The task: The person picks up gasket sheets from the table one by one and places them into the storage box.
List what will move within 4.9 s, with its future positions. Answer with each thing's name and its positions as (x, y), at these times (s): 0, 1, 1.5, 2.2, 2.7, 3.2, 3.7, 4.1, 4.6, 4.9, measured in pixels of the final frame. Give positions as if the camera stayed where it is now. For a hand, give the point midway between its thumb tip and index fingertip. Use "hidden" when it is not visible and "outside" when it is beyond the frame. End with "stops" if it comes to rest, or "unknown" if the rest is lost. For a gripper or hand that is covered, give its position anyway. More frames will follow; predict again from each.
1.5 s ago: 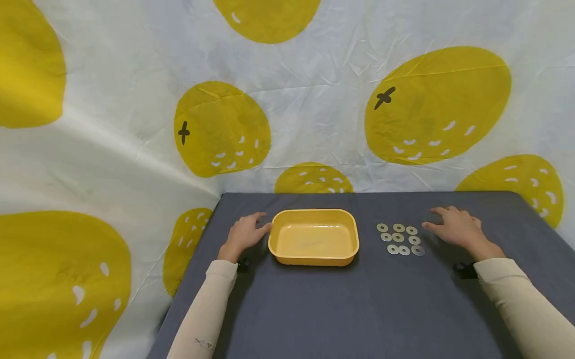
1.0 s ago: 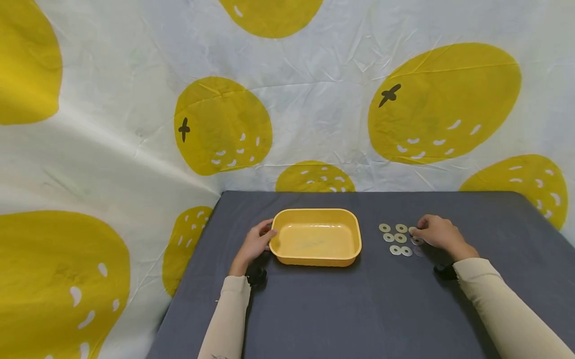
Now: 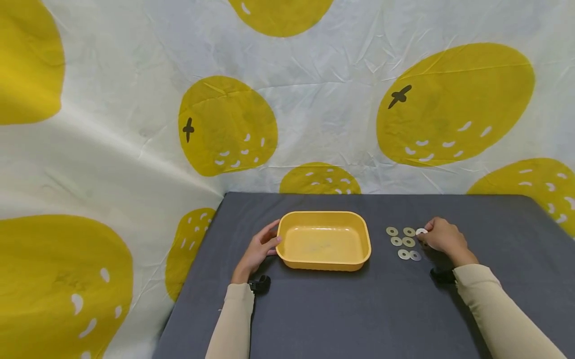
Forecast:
round metal gasket: (421, 232) (382, 212) (349, 215) (316, 223) (300, 227) (298, 232) stops
right hand: (432, 237) (391, 210) (357, 213) (323, 222) (308, 226) (305, 230) (307, 234) (308, 230) (342, 219) (397, 221)

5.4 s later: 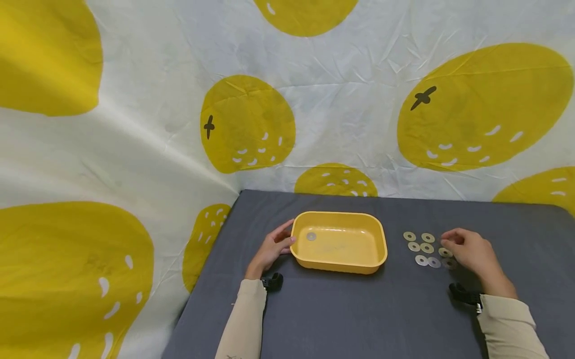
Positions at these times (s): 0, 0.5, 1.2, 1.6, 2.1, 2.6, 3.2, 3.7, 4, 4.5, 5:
round metal gasket: (446, 252) (444, 252) (444, 250) (442, 248) (442, 237) (430, 226) (392, 225) (364, 226) (348, 226) (328, 224) (323, 225)
right hand: (450, 242) (456, 253) (456, 254) (451, 247) (451, 236) (438, 225) (400, 225) (372, 227) (355, 227) (335, 225) (330, 225)

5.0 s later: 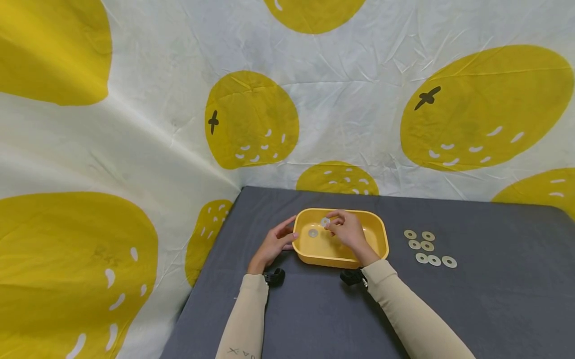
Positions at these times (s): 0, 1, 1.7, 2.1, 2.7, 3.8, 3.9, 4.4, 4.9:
round metal gasket: (325, 222) (328, 234) stops
right hand: (332, 223) (333, 233) (335, 228) (335, 216) (421, 223) (455, 261) stops

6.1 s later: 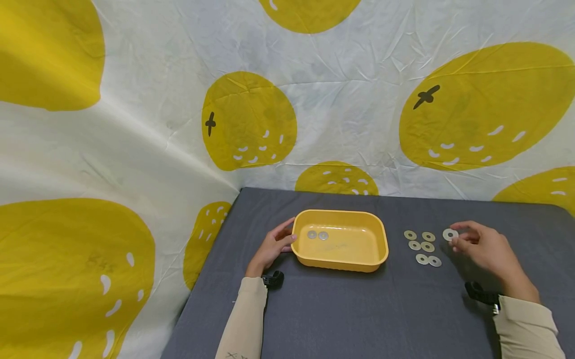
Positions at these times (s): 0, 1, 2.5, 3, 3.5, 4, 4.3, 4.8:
round metal gasket: (450, 235) (399, 222) (333, 223) (335, 228) (336, 235) stops
right hand: (457, 236) (408, 222) (341, 222) (341, 225) (342, 232) (342, 235) (343, 234) (340, 217)

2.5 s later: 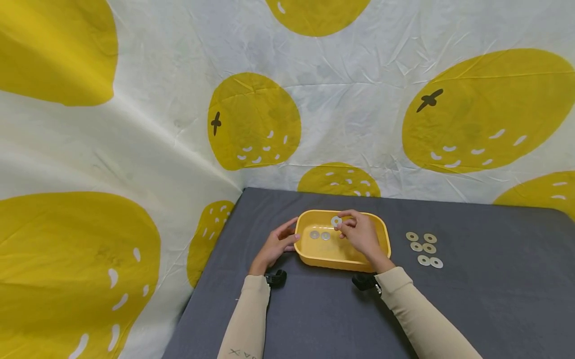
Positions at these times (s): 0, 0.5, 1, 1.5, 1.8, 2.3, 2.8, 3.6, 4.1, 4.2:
round metal gasket: (337, 222) (338, 228) (339, 235) stops
right hand: (344, 222) (344, 225) (345, 232) (345, 235) (346, 235) (344, 217) (402, 229) (442, 244) (440, 249) (439, 249)

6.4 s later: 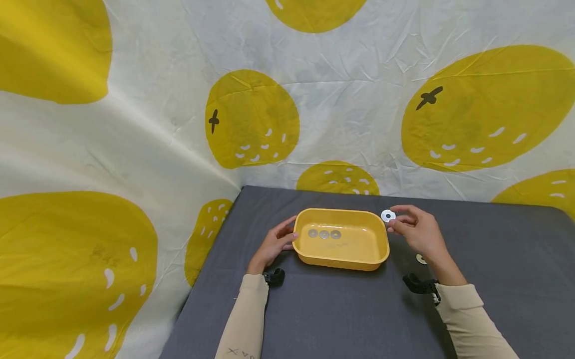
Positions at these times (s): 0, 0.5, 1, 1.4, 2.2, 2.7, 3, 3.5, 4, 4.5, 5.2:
round metal gasket: (388, 216) (366, 214) (351, 219) (346, 222) (347, 232) stops
right hand: (396, 216) (374, 215) (359, 218) (354, 222) (353, 230) (352, 233) (352, 228) (368, 214) (429, 220) (431, 237) (423, 246)

